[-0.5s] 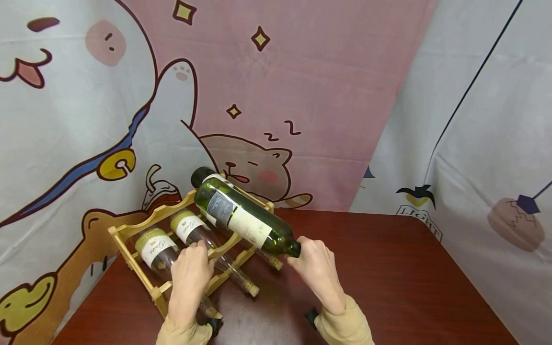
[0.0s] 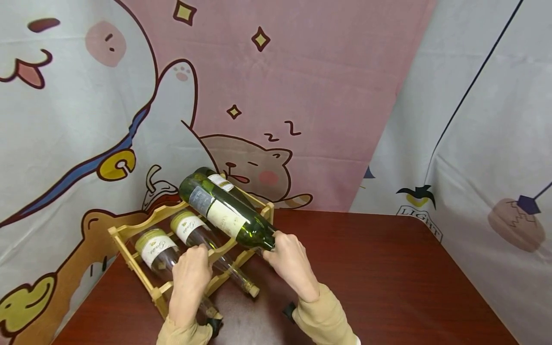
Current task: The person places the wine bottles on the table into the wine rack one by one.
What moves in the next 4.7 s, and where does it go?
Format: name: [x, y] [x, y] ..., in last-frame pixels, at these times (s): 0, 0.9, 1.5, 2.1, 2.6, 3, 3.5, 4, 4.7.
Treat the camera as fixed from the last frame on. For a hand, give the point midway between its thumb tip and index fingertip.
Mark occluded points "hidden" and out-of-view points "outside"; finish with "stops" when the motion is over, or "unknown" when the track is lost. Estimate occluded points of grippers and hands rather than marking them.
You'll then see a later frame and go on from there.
green wine bottle with cream and gray label: [226, 215] [202, 214] [201, 217] stops
right hand: [272, 253] [236, 247] [235, 237] [229, 240] [233, 249] [235, 253] stops

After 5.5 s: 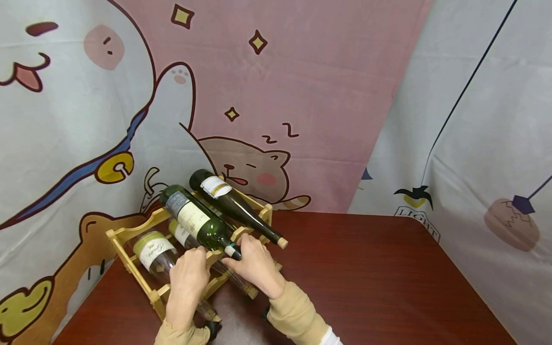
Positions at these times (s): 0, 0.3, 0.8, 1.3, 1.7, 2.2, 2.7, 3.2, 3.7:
right hand: [234, 256] [235, 254] [237, 251] [237, 251] [238, 252] [238, 254] [238, 254] [236, 253] [249, 246]

